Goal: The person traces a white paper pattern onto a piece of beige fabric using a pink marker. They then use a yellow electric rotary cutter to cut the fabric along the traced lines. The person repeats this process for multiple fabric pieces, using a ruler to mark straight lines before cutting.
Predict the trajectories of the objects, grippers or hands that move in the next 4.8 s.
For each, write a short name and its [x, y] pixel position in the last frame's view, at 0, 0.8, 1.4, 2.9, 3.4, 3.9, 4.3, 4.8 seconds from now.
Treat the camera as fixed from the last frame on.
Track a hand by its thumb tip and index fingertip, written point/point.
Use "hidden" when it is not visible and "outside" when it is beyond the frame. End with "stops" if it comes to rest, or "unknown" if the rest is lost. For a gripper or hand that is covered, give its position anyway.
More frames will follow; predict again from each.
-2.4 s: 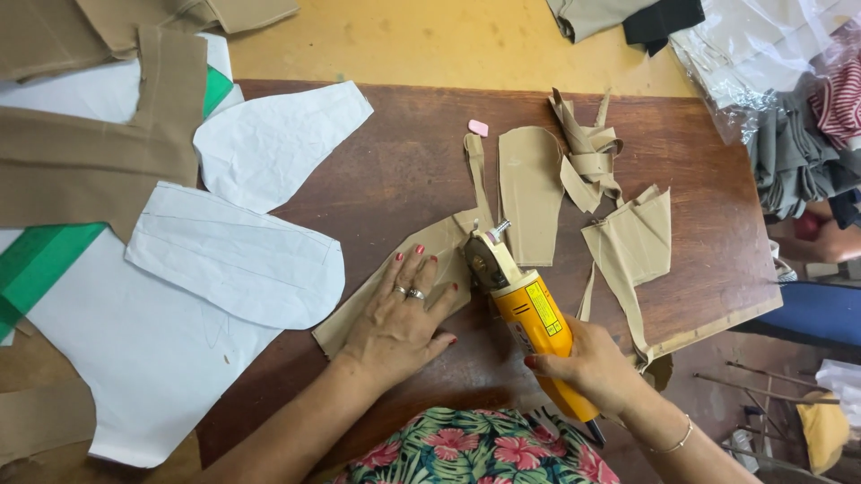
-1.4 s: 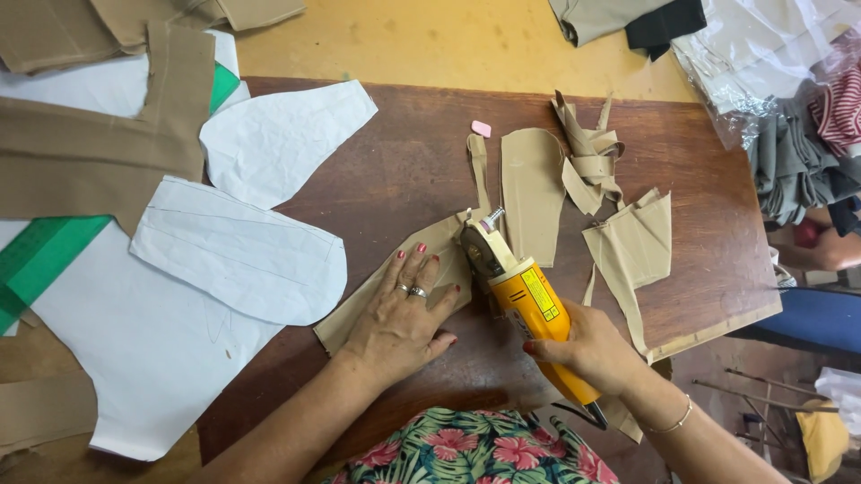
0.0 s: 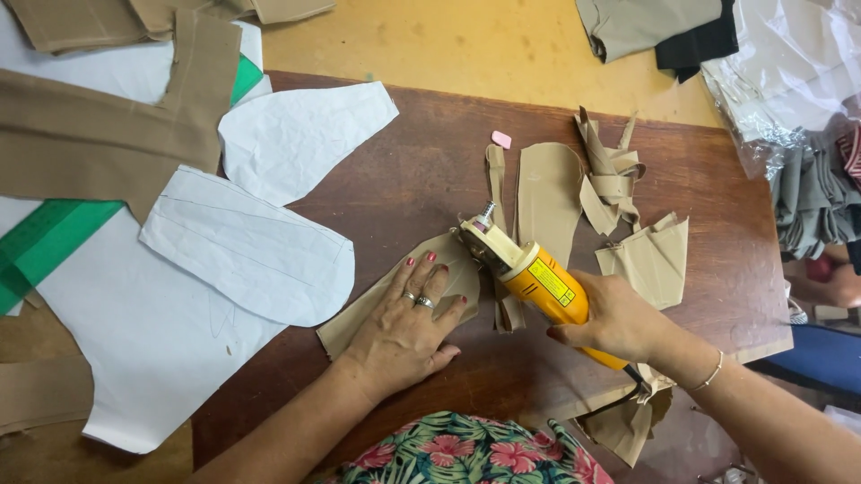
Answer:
yellow electric rotary cutter: [545, 286] [560, 246] [630, 372] hidden hidden hidden hidden hidden
rounded beige fabric piece: [400, 296] [400, 298] [384, 306] [465, 353] [465, 353] [552, 386] [373, 327] hidden
rounded beige fabric piece: [549, 202] [549, 202] [549, 202] [588, 312] [386, 290] [512, 328] [385, 290] outside
L-shaped beige fabric piece: [134, 134] [134, 134] [134, 134] [134, 134] [134, 134] [134, 134] [134, 134] [103, 130]
left hand: [455, 351]/[461, 302] [457, 350]/[461, 306] [471, 313]/[483, 276] [575, 329]/[571, 324] [356, 343]/[318, 343] [490, 388]/[494, 395] [274, 421]/[259, 396] [189, 462]/[202, 444]
right hand: [551, 335]/[558, 306] [580, 281]/[545, 261] [656, 416]/[606, 373] unknown

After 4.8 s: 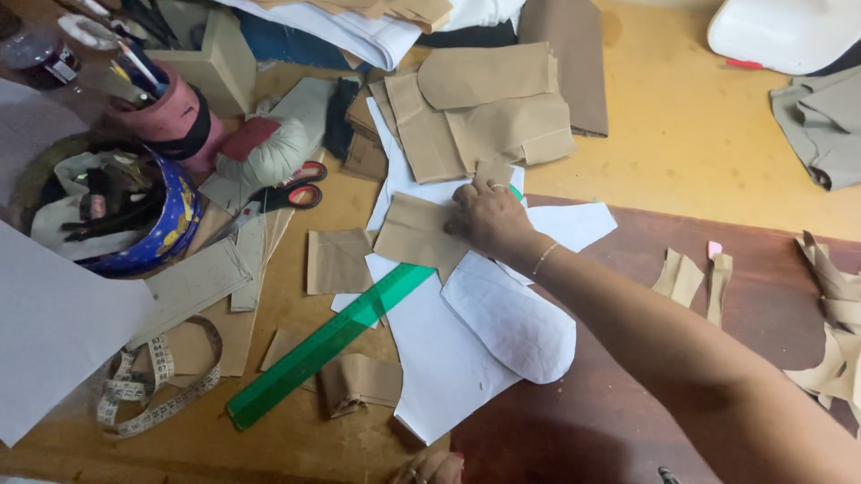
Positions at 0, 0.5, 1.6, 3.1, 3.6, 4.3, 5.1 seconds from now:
L-shaped beige fabric piece: [437, 229] [561, 283] [628, 410] [757, 411] outside [742, 367] [729, 375]
short curved beige fabric scrap: [678, 278] [678, 278] [832, 342] hidden hidden outside outside
narrow beige fabric strip: [717, 293] [717, 293] [742, 392] hidden [822, 363] stops
left hand: [452, 468]/[457, 459] [501, 466]/[477, 420] [643, 438]/[602, 384] [770, 385]/[753, 392] outside [738, 469]/[735, 405] [415, 294]/[392, 263]
right hand: [447, 224]/[459, 202] [611, 311]/[611, 312] [806, 379]/[786, 346] [780, 361]/[754, 337] outside [768, 399]/[745, 366] outside/[695, 468]

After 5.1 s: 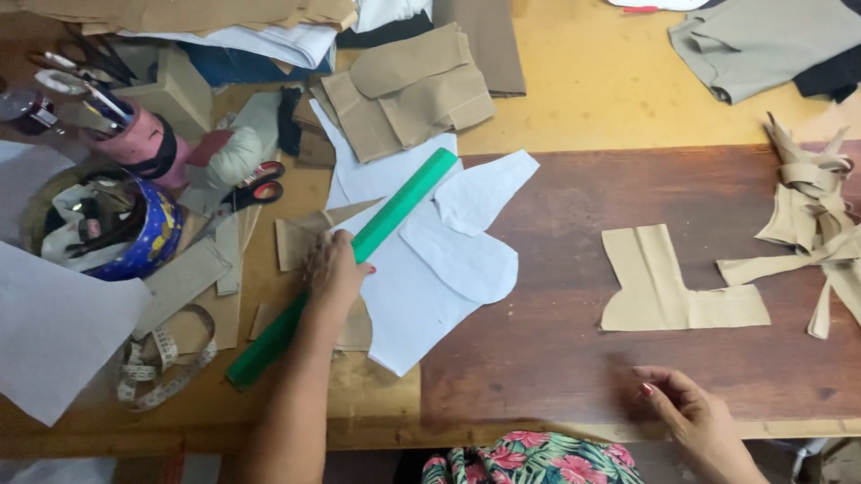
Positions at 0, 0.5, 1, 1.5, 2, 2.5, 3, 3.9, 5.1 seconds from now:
long pale cardboard strip template: [182, 282] [182, 282] [171, 285] [179, 268] [338, 298] [698, 365] [695, 334] [689, 312] [672, 314]
left hand: [374, 267]/[349, 243] [373, 255]/[345, 244] [231, 272]/[224, 263] [230, 279]/[218, 268] [258, 208]/[266, 206] [626, 338]/[628, 328] [649, 256]/[664, 242] [670, 293]/[667, 247] [672, 305]/[665, 246]
right hand: [652, 391]/[640, 373] [614, 393]/[609, 383] [606, 391]/[600, 380] [608, 393]/[600, 383] [582, 394]/[572, 384] [729, 436]/[711, 371] [697, 340]/[694, 310] [687, 303]/[678, 279] [739, 326]/[733, 309]

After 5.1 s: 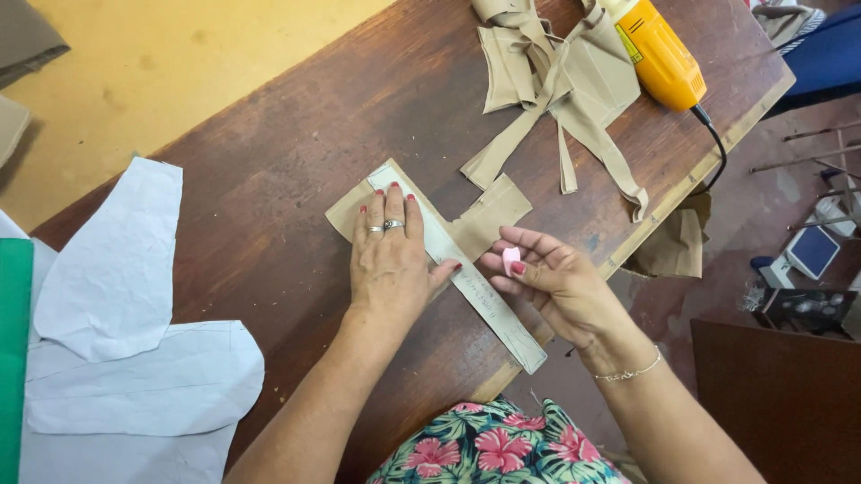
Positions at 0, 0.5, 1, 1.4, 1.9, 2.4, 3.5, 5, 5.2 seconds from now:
pink tailor's chalk: [511, 259] [469, 243] [462, 245] [448, 231] [451, 214] [403, 167] [462, 252] [477, 287] [475, 286]
left hand: [451, 263]/[410, 199] [456, 275]/[408, 201] [453, 273]/[407, 200] [458, 275]/[407, 200] [457, 276]/[407, 202] [461, 279]/[401, 198] [456, 278]/[400, 199] [380, 242]/[383, 191] [439, 287]/[428, 239]
right hand: [515, 265]/[503, 236] [463, 252]/[465, 230] [465, 250]/[465, 238] [451, 237]/[447, 226] [452, 216]/[441, 204] [410, 171]/[397, 158] [463, 263]/[458, 248] [474, 288]/[474, 273] [472, 284]/[473, 273]

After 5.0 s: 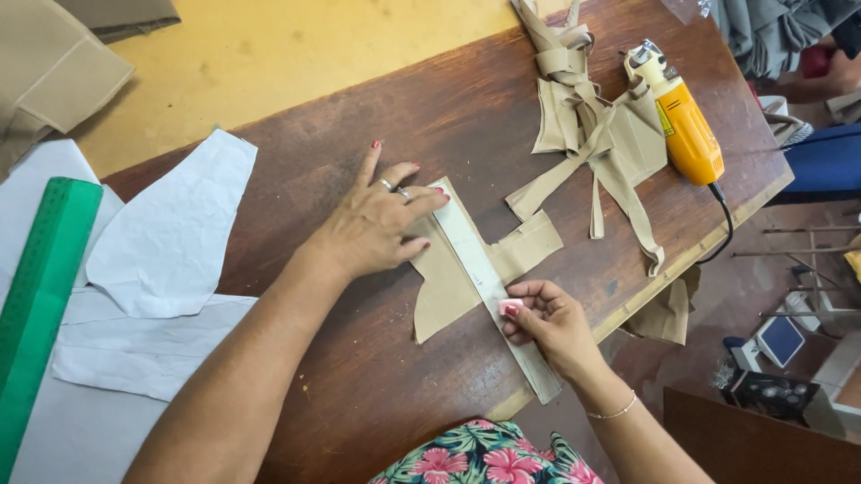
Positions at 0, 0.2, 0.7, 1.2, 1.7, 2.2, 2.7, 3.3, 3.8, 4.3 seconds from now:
long pale cardboard strip template: [492, 292] [493, 293] [493, 293] [493, 293] [492, 290] [464, 292] [467, 297] [463, 293] [464, 296] [469, 304]
pink tailor's chalk: [510, 307] [508, 306] [441, 217] [436, 199] [456, 229] [477, 260] [498, 292] [499, 298] [497, 296] hidden
left hand: [430, 248]/[443, 201] [476, 300]/[474, 254] [483, 316]/[481, 267] [483, 315]/[481, 266] [460, 295]/[453, 261] [454, 306]/[445, 254] [454, 306]/[444, 258] [456, 296]/[442, 257] [449, 256]/[448, 252] [449, 253]/[450, 232]
right hand: [508, 307]/[508, 294] [508, 302]/[507, 294] [443, 221]/[443, 213] [439, 199]/[439, 193] [498, 307]/[514, 273] [473, 331]/[490, 290] [473, 337]/[490, 300] [476, 340]/[492, 305] [479, 334]/[489, 308] [460, 302]/[457, 286]

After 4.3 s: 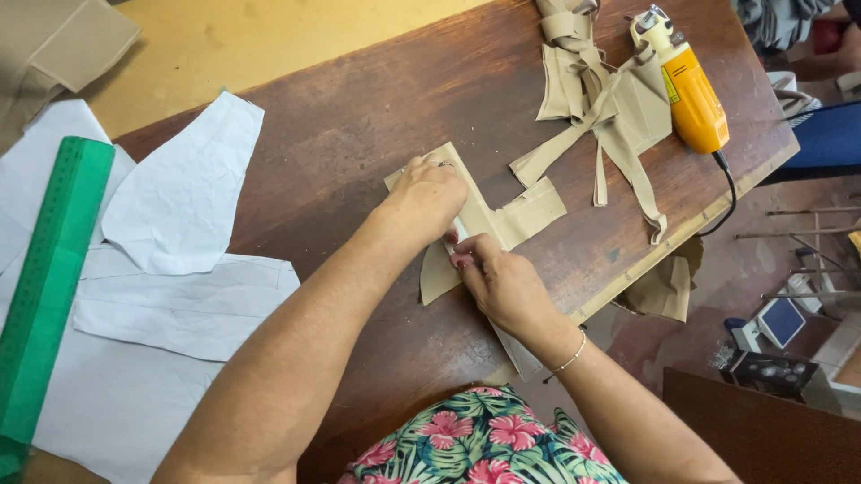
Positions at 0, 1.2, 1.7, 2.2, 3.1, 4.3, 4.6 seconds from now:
yellow electric rotary cutter: [685, 87] [685, 87] [685, 87] [685, 87] [685, 87] [688, 79] [712, 78]
long pale cardboard strip template: [474, 273] [474, 273] [474, 273] [474, 273] [483, 275] [198, 104] [198, 104]
pink tailor's chalk: hidden [485, 249] hidden hidden [464, 97] [447, 99] [447, 99]
left hand: [454, 224]/[455, 202] [486, 304]/[481, 280] [483, 308]/[484, 288] [490, 319]/[491, 288] [521, 332]/[543, 321] [493, 292]/[495, 250] [486, 284]/[493, 251]
right hand: [465, 268]/[462, 253] [482, 250]/[484, 244] [451, 240]/[455, 233] [442, 227]/[451, 227] [474, 96]/[462, 90] [670, 115]/[713, 92] [705, 104]/[716, 100]

